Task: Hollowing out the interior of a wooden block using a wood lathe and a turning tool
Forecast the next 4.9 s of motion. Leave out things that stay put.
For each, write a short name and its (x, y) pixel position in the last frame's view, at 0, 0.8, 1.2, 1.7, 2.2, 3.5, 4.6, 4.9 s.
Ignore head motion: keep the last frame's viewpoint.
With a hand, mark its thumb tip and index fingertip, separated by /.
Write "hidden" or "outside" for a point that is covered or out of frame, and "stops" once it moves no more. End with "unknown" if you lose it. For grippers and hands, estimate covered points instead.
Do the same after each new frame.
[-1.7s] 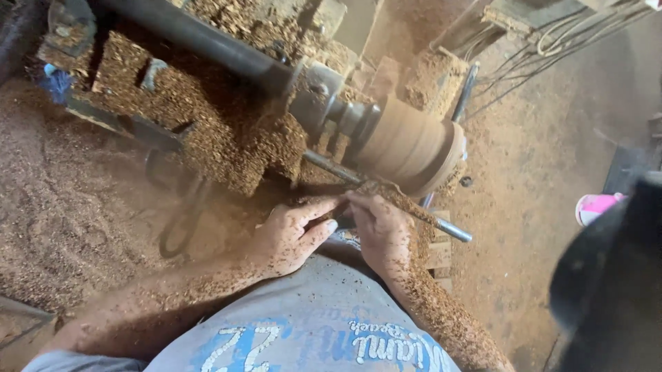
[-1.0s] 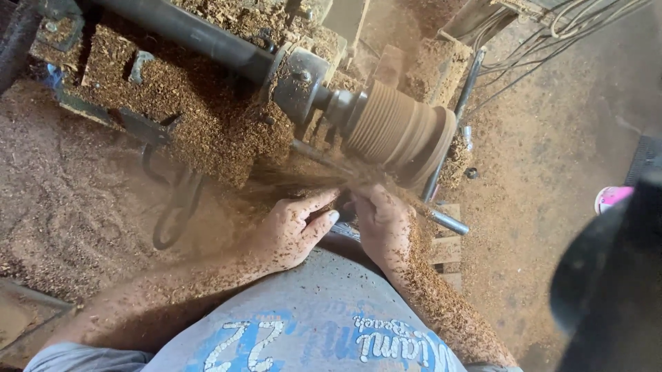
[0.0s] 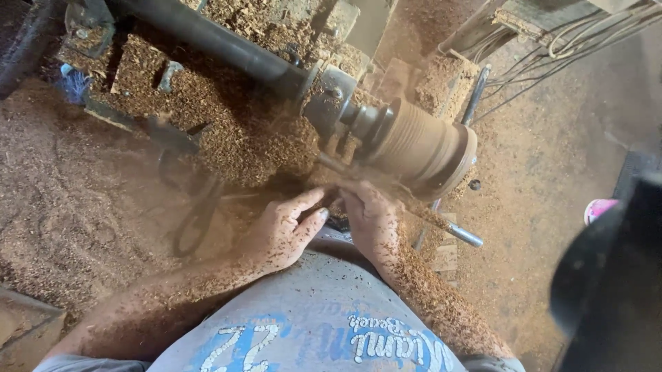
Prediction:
wood turning gouge: (337, 205) (376, 216) (374, 218) (366, 215) (355, 209) (368, 223) (377, 218) (378, 216)
left hand: (326, 211)/(327, 187) (363, 225)/(377, 201) (365, 226)/(377, 200) (358, 224)/(368, 198) (352, 217)/(363, 189) (355, 232)/(361, 209) (376, 233)/(382, 206) (369, 227)/(379, 201)
right hand: (334, 187)/(326, 182) (382, 204)/(374, 204) (386, 202)/(377, 200) (369, 198)/(364, 200) (358, 202)/(356, 203) (378, 210)/(366, 204) (384, 206)/(375, 202) (389, 208)/(379, 198)

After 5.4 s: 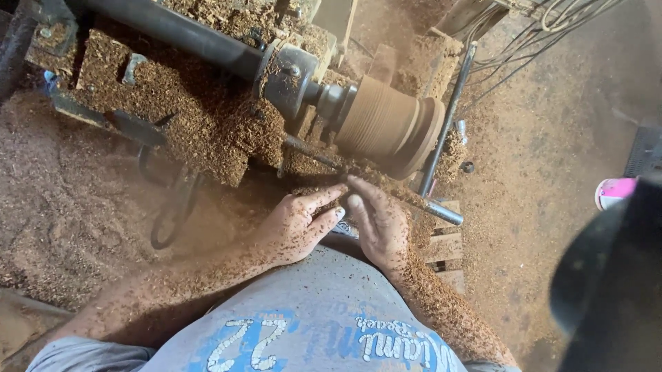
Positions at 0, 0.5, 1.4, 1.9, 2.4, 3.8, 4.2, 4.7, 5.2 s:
wood turning gouge: (344, 200) (344, 201) (327, 196) (312, 190) (299, 185) (325, 208) (327, 202) (326, 199) (331, 200)
left hand: (336, 211)/(349, 185) (339, 210)/(353, 182) (329, 206)/(333, 180) (310, 198)/(319, 172) (294, 194)/(300, 167) (316, 185)/(326, 184) (329, 167)/(339, 181) (334, 164)/(346, 180) (339, 168)/(347, 182)
right hand: (349, 200)/(349, 181) (344, 199)/(345, 178) (331, 193)/(329, 174) (309, 180)/(311, 159) (304, 183)/(302, 163) (316, 238)/(331, 197) (316, 218)/(316, 195) (312, 211)/(315, 189) (316, 211)/(313, 194)

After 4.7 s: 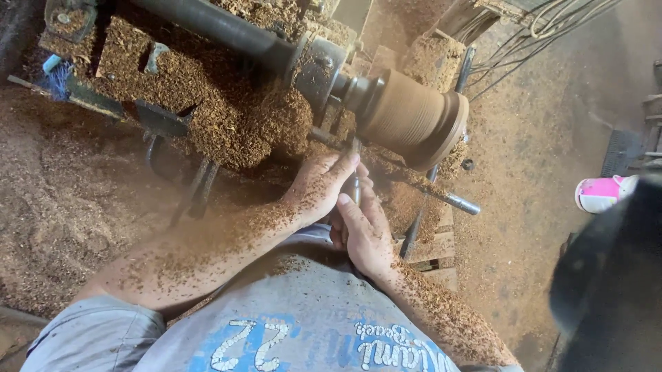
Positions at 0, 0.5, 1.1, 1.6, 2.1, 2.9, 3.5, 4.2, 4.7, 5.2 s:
wood turning gouge: (356, 185) (360, 187) (366, 189) (377, 195) (359, 184) (362, 184) (370, 189) (382, 197) (375, 199) (344, 218)
left hand: (367, 150)/(373, 167) (370, 153)/(373, 170) (385, 157)/(380, 174) (392, 165)/(390, 183) (368, 151)/(370, 167) (374, 152)/(373, 169) (387, 158)/(384, 179) (407, 169)/(398, 187) (390, 177)/(398, 193) (352, 212)/(352, 224)
right hand: (345, 196)/(342, 176) (350, 196)/(342, 180) (356, 199)/(351, 180) (367, 206)/(359, 192) (345, 197)/(337, 183) (348, 196)/(358, 168) (360, 200)/(361, 184) (376, 211)/(373, 200) (368, 221)/(366, 200) (334, 245)/(345, 222)

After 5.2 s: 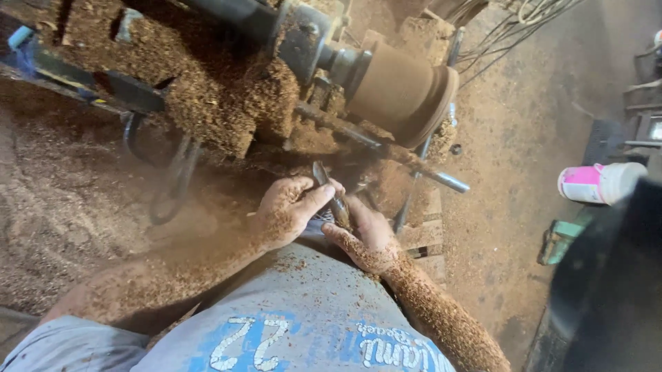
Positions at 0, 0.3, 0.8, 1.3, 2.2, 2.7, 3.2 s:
wood turning gouge: (333, 200) (332, 218) (392, 248) (424, 194) (420, 205) (418, 215) (418, 215)
left hand: (340, 188)/(340, 202) (335, 220)/(335, 229) (415, 261)/(415, 253) (320, 275)/(315, 267) (260, 234)/(259, 221) (306, 162)/(289, 165) (306, 165)/(304, 192)
right hand: (322, 225)/(333, 202) (347, 238)/(337, 215) (405, 264)/(411, 245) (425, 221)/(431, 212) (414, 219)/(430, 210) (433, 294)/(444, 297) (429, 272)/(429, 265)

